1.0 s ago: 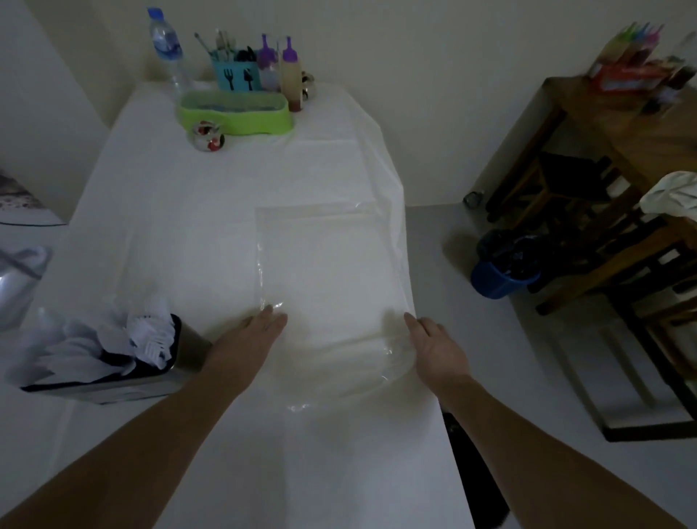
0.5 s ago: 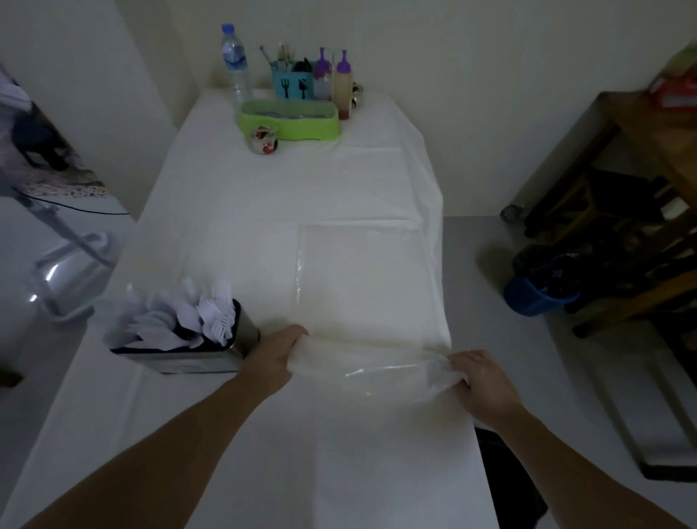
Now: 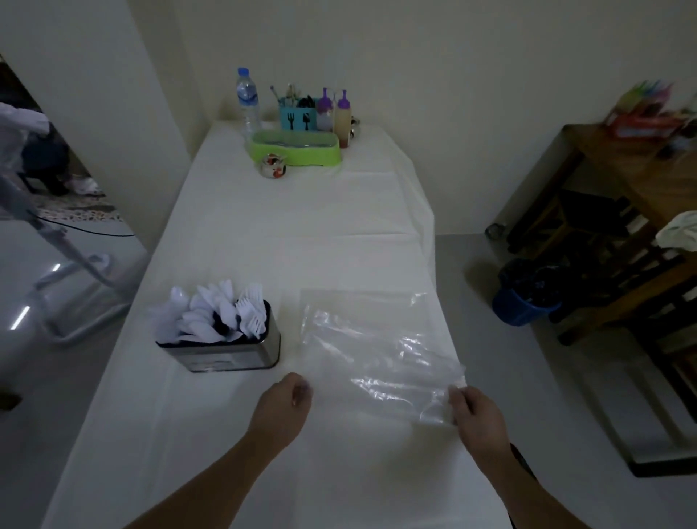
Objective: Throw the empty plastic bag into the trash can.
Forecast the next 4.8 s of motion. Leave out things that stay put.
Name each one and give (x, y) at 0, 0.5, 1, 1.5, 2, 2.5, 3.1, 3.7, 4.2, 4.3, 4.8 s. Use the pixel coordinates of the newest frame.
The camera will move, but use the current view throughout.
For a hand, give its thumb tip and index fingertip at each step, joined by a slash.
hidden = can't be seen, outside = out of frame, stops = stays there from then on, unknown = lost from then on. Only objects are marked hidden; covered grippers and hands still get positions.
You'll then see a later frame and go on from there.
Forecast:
clear plastic zip bag: (378, 351) (367, 377) (376, 386) (373, 389) (371, 398) (385, 406) (572, 455) (588, 480) (537, 492) (532, 494) (519, 509)
left hand: (307, 391)/(307, 397) (287, 384)/(290, 397) (295, 377)/(297, 356) (304, 394)/(289, 391) (307, 410)/(298, 410) (314, 389)/(316, 391) (499, 424)/(488, 373) (584, 503)/(576, 477) (522, 509)/(512, 493) (512, 518)/(505, 498) (514, 513)/(505, 506)
right hand: (452, 388)/(453, 414) (442, 415)/(434, 408) (455, 394)/(453, 399) (450, 424)/(455, 432) (438, 430)/(447, 440) (454, 459)/(455, 459) outside outside outside outside outside

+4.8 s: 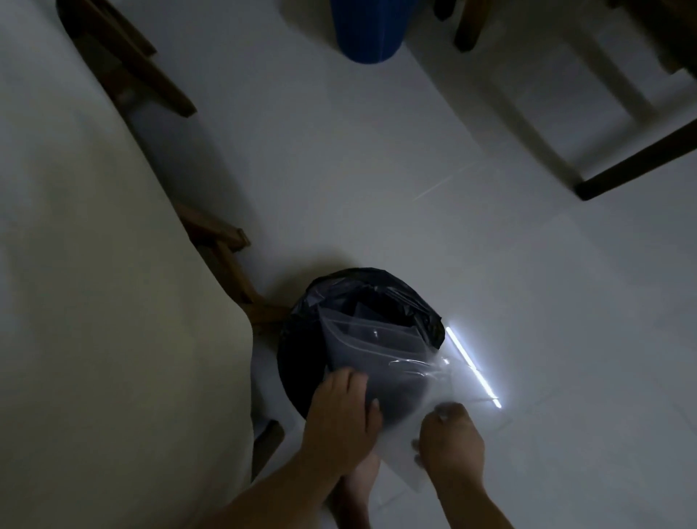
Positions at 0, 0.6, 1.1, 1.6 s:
clear plastic zip bag: (387, 384) (378, 366) (376, 363) (369, 360)
left hand: (376, 400)/(368, 385) (374, 385)/(380, 350) (384, 391)/(384, 354) (362, 398)/(364, 366)
right hand: (436, 425)/(431, 417) (415, 394)/(408, 387) (407, 392)/(441, 354) (394, 426)/(401, 354)

